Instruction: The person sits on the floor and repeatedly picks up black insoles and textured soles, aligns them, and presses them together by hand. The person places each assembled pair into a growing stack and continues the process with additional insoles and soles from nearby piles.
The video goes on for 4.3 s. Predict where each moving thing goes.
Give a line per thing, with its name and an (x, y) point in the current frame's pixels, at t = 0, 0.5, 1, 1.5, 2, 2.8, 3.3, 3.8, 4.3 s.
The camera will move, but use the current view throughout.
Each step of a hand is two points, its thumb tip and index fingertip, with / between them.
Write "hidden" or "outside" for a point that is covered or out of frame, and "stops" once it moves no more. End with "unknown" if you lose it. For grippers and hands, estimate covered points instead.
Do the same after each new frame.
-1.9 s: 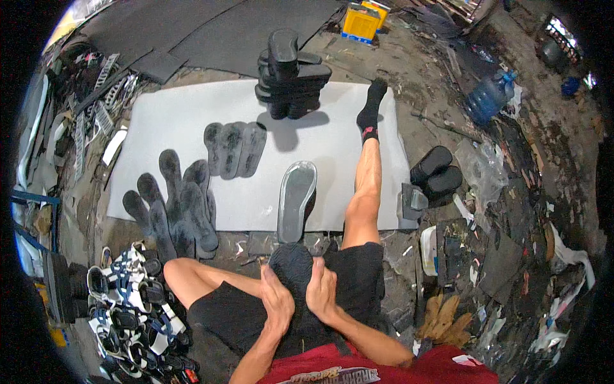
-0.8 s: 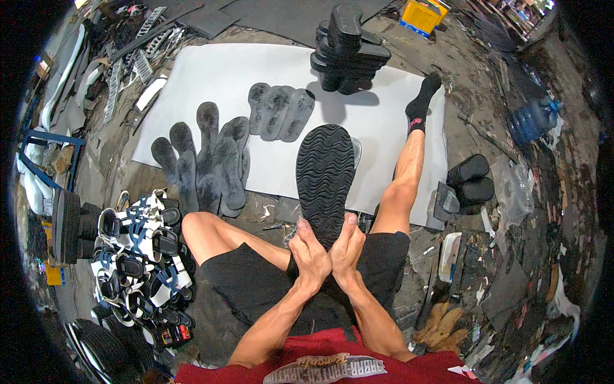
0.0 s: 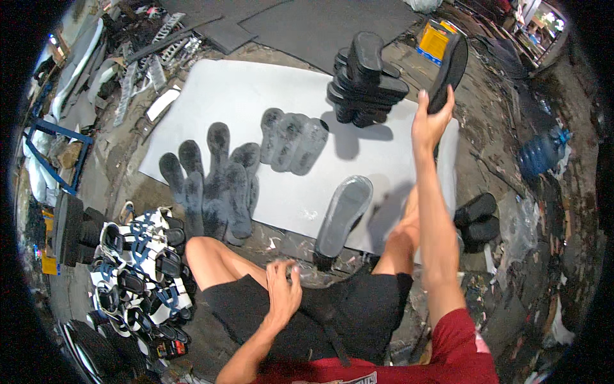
black assembled sandal sole: (448, 74) (397, 77) stops
thin black treaded outsole: (286, 142) (286, 142) (288, 139) (323, 246) (376, 301) (392, 284) (367, 289) (321, 306) (319, 304)
thick black foam sole: (344, 215) (344, 215) (344, 215) (344, 215) (344, 215) (326, 217) (288, 275) (317, 297) (317, 295)
left hand: (296, 270)/(292, 263) (293, 248)/(283, 237) (281, 162)/(268, 159) (324, 228)/(316, 211) (343, 251)/(319, 224) (316, 241)/(298, 213) (234, 239)/(265, 202) (272, 268)/(302, 227) (275, 268)/(306, 228)
right hand: (422, 91)/(450, 88) (384, 133)/(396, 119) (345, 301)/(344, 294) (365, 291)/(380, 245) (400, 292)/(362, 281) (412, 280)/(384, 265) (366, 293)/(368, 266) (311, 328)/(328, 299) (311, 324)/(326, 295)

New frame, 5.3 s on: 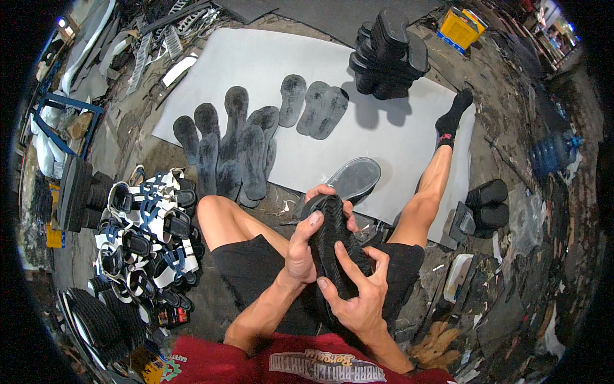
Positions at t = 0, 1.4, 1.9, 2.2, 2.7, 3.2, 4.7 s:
thin black treaded outsole: (338, 254) (382, 282) (374, 290) (368, 292) (372, 288) (367, 286) (355, 261)
thick black foam sole: (333, 255) (376, 278) (369, 284) (364, 285) (368, 284) (363, 285) (354, 260)
left hand: (313, 214)/(331, 190) (346, 283)/(370, 300) (360, 253)/(394, 273) (350, 248)/(388, 269) (349, 252)/(389, 272) (365, 240)/(361, 248) (325, 236)/(327, 235)
right hand: (322, 282)/(339, 245) (409, 248)/(414, 241) (393, 264)/(401, 253) (396, 267)/(402, 258) (394, 263)/(405, 252) (392, 246)/(385, 254) (390, 234)/(367, 235)

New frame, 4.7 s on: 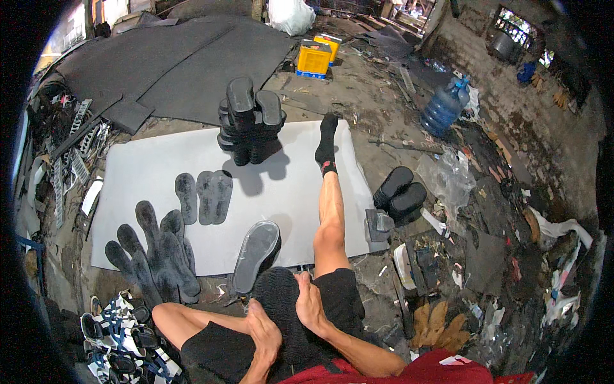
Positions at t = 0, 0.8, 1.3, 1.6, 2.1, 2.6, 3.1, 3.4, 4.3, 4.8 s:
thin black treaded outsole: (282, 309) (262, 261) (293, 203) (268, 96) (267, 105) stops
thick black foam sole: (282, 309) (262, 261) (295, 202) (268, 94) (267, 105) stops
thin black treaded outsole: (221, 197) (221, 197) (221, 197) (221, 197) (220, 198) (244, 199) (313, 309) (303, 302) (238, 311) (240, 311)
thick black foam sole: (255, 255) (255, 255) (255, 255) (255, 255) (255, 255) (255, 255) (248, 257) (243, 258) (214, 314) (218, 315)
left hand: (253, 302)/(260, 300) (254, 294)/(255, 289) (266, 274)/(253, 264) (257, 310)/(250, 307) (242, 307)/(233, 305) (239, 301)/(226, 298) (256, 288)/(232, 276) (250, 289)/(226, 278) (188, 305)/(201, 263) (196, 303)/(206, 262)
right hand: (302, 275)/(290, 284) (288, 276)/(286, 292) (294, 209)/(301, 193) (264, 113)/(272, 103) (230, 207)/(212, 202) (247, 187)/(242, 183) (325, 287)/(292, 292) (323, 289)/(288, 298) (256, 349)/(248, 315) (254, 344)/(247, 309)

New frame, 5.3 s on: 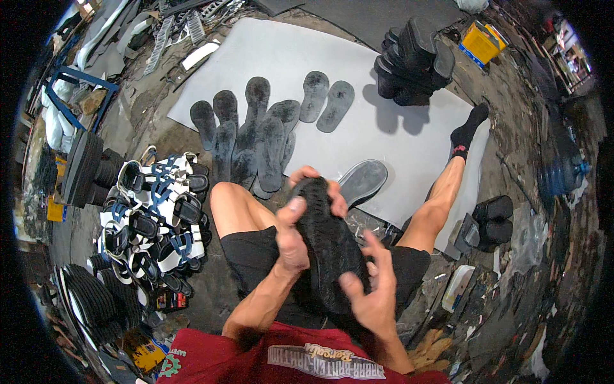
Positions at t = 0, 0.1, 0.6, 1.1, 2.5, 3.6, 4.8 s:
thin black treaded outsole: (329, 245) (319, 233) (391, 264) (394, 281) (375, 286) (360, 270) (369, 193)
thick black foam sole: (326, 245) (316, 235) (387, 261) (388, 277) (371, 284) (359, 270) (368, 193)
left hand: (295, 202)/(315, 172) (270, 204)/(295, 165) (336, 261)/(379, 260) (366, 262)/(391, 298) (369, 247)/(387, 243) (336, 229)/(345, 238) (338, 218)/(341, 223)
right hand: (343, 275)/(367, 237) (362, 270)/(368, 251) (445, 246)/(442, 244) (432, 250)/(434, 249) (398, 253)/(397, 246) (396, 240)/(378, 238) (379, 228)/(366, 234)

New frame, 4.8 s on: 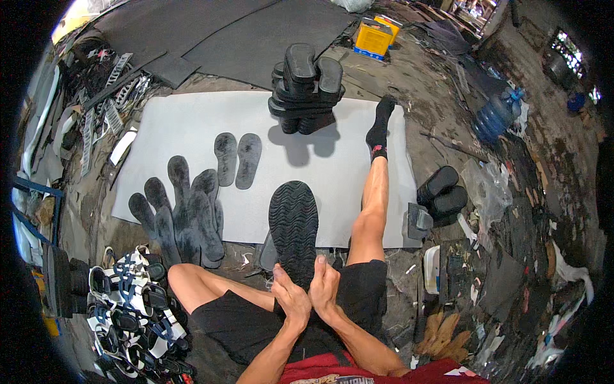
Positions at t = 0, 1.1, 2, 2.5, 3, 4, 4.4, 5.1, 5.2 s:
thin black treaded outsole: (294, 233) (333, 74) stops
thick black foam sole: (294, 233) (333, 72) stops
thin black treaded outsole: (248, 160) (248, 160) (248, 160) (248, 160) (248, 160) (315, 300) (332, 286) stops
thick black foam sole: (269, 252) (269, 252) (269, 252) (269, 252) (269, 252) (269, 252) (287, 229) stops
left hand: (276, 266)/(286, 266) (256, 209)/(241, 201) (300, 123)/(288, 99) (316, 86)/(314, 68) (266, 141)/(245, 128) (294, 267)/(292, 249) (284, 261)/(260, 244) (273, 259)/(256, 238) (273, 262)/(255, 239)
right hand: (319, 259)/(313, 267) (351, 149)/(360, 136) (378, 205)/(395, 206) (380, 208)/(389, 210) (381, 238)/(391, 231) (349, 299)/(299, 294) (351, 278)/(314, 278) (345, 273)/(316, 272) (343, 273)/(315, 273)

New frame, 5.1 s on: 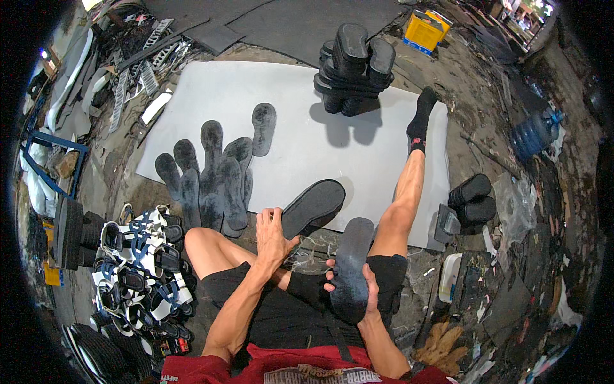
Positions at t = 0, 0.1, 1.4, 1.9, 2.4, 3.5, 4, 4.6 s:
thin black treaded outsole: (351, 270) (350, 270) (321, 273) (319, 273) (313, 272) (362, 291) (359, 294) (332, 298)
thick black foam sole: (311, 208) (311, 208) (313, 272) (312, 272) (306, 273) (356, 287) (352, 289) (332, 296)
left hand: (295, 237)/(282, 212) (294, 240)/(280, 214) (262, 237)/(299, 197) (268, 238)/(306, 198) (281, 230)/(302, 199) (330, 276)/(369, 305) (329, 292)/(363, 305) (317, 259)/(359, 251)
right hand: (367, 263)/(338, 257) (365, 263)/(337, 257) (304, 306)/(320, 274) (303, 302)/(317, 269) (304, 300)/(313, 260) (402, 247)/(404, 241) (391, 253)/(396, 246) (353, 274)/(365, 260)

